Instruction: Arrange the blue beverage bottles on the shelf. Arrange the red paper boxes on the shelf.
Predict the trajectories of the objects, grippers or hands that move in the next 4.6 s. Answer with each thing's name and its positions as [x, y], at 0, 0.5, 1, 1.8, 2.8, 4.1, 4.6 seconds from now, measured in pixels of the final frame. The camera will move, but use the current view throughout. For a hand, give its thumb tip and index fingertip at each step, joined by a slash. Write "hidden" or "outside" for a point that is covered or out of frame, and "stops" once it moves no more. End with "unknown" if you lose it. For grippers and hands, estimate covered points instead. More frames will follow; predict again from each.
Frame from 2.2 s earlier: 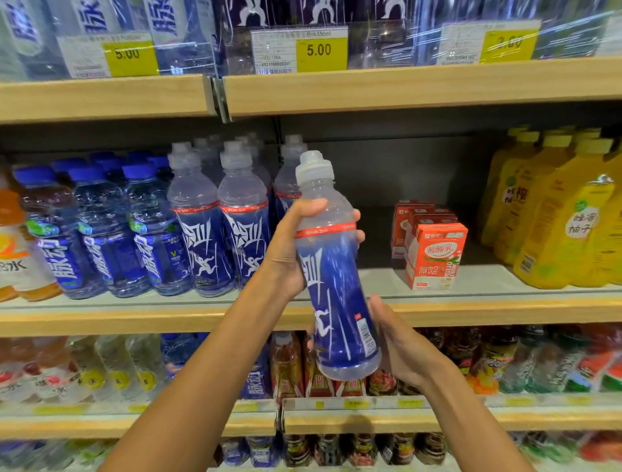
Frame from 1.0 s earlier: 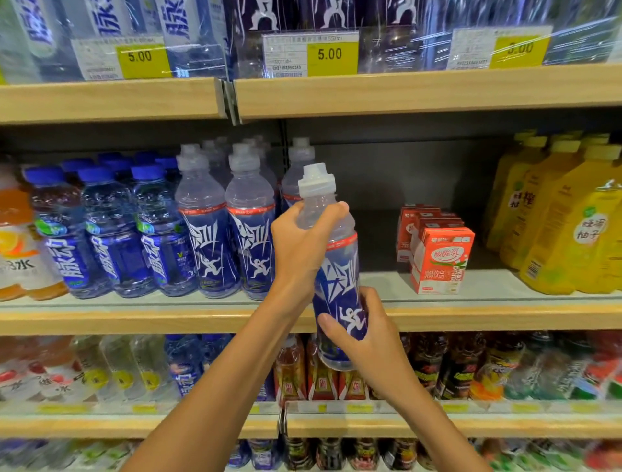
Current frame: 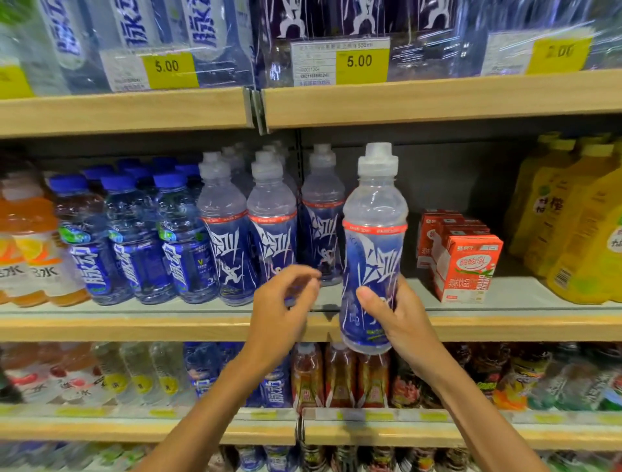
blue sports drink bottle with white cap: [372, 253] [332, 233] [324, 227] stops
red drink carton: [467, 268] [467, 268] [467, 268] [465, 267] [435, 265] [415, 258] [425, 252]
left hand: [316, 278]/[323, 276] [307, 331]/[312, 313] [307, 331]/[313, 313] [420, 324]/[404, 309] [433, 231]/[420, 230] [444, 218]/[433, 221] [433, 217]/[404, 213]
right hand: [354, 290]/[357, 267] [313, 270]/[336, 251] [306, 263]/[331, 250] [447, 277]/[476, 258] [431, 265]/[424, 245] [409, 282]/[411, 253] [392, 280]/[435, 247]

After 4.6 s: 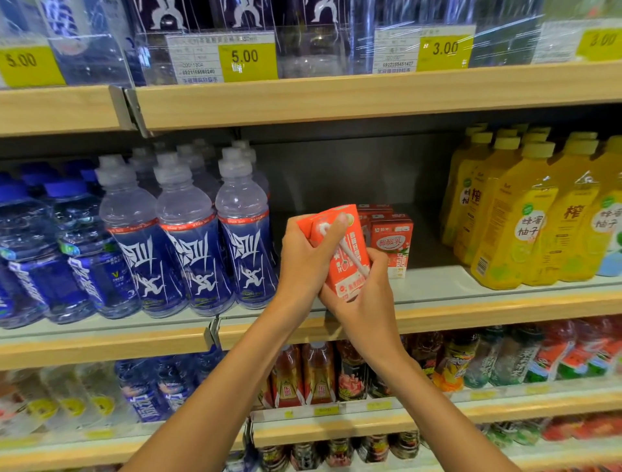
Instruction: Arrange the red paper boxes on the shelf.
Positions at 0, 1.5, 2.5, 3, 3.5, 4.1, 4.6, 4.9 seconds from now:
red drink carton: [341, 252] [353, 255] [330, 266] [302, 244] [297, 241] [309, 237] stops
left hand: [344, 216]/[322, 213] [351, 220]/[352, 222] [334, 240]/[332, 230] [311, 320]/[305, 304] [312, 322]/[307, 304] [351, 321]/[341, 304] [350, 323]/[343, 304] [346, 288]/[344, 275]
right hand: [308, 283]/[352, 246] [354, 259]/[342, 251] [332, 276]/[337, 257] [314, 254]/[329, 251] [308, 254]/[319, 240] [389, 257]/[421, 240] [376, 258]/[392, 251] [382, 254]/[394, 246]

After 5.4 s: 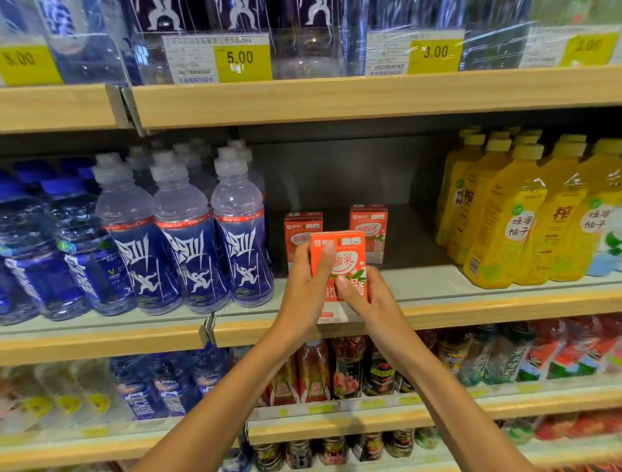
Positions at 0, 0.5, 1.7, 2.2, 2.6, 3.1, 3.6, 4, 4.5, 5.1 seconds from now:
red drink carton: [338, 274] [332, 268] [346, 259] [332, 268] [343, 263] [342, 269] [343, 258] [326, 270] [310, 273] [295, 258]
left hand: [334, 247]/[332, 239] [364, 250]/[324, 234] [360, 230]/[329, 226] [338, 236]/[334, 233] [348, 240]/[340, 235] [354, 242]/[343, 231] [363, 241]/[347, 230] [338, 238]/[325, 229] [290, 274]/[284, 259] [294, 323]/[292, 305]
right hand: [336, 279]/[337, 262] [325, 292]/[340, 261] [323, 287]/[362, 248] [327, 288]/[330, 265] [328, 281]/[346, 263] [330, 283]/[342, 257] [326, 284]/[353, 256] [325, 285]/[334, 260] [314, 286]/[324, 267] [303, 270]/[323, 253]

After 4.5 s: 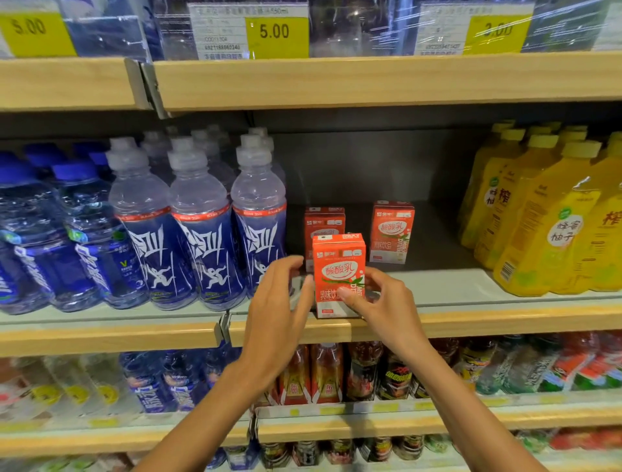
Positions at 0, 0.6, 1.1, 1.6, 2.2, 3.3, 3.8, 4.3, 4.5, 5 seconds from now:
red drink carton: [339, 275] [318, 257] [319, 248] [324, 233] stops
red drink carton: [392, 233] [392, 233] [392, 233] [392, 233] [394, 234] [331, 292] [309, 281] [318, 284] [310, 291] [316, 297]
left hand: [314, 274]/[307, 257] [313, 325]/[311, 306] [313, 326]/[313, 305] [367, 318]/[360, 293] [374, 315]/[362, 298] [325, 253]/[327, 250] [320, 244]/[314, 242] [321, 250]/[311, 241] [316, 244]/[300, 242] [321, 258]/[318, 243]
right hand: [336, 287]/[347, 266] [323, 269]/[343, 251] [324, 258]/[336, 248] [404, 247]/[422, 241] [382, 236]/[396, 227] [321, 300]/[333, 281] [317, 303]/[319, 278] [289, 314]/[337, 279] [281, 325]/[330, 279] [319, 305]/[320, 285]

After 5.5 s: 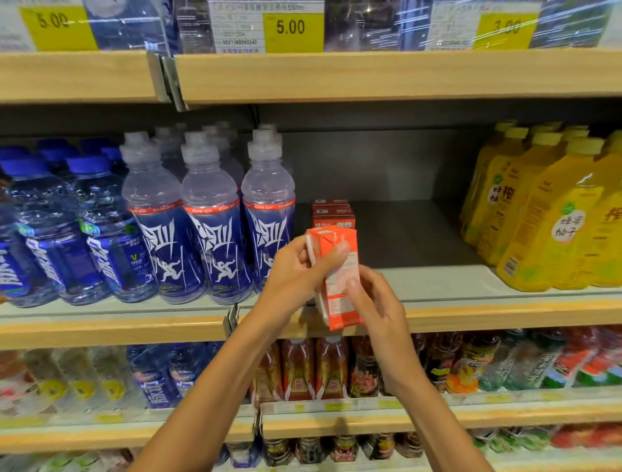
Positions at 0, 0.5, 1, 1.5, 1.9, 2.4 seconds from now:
red drink carton: [337, 277] [355, 260] [352, 272] [339, 265] stops
left hand: [351, 248]/[341, 236] [374, 244]/[353, 230] [356, 245]/[350, 230] [307, 312]/[305, 300] [307, 320]/[306, 305] [307, 319]/[307, 302]
right hand: [341, 284]/[340, 261] [333, 283]/[359, 255] [350, 280]/[353, 260] [337, 278]/[351, 254] [331, 272]/[348, 248] [336, 271]/[350, 249]

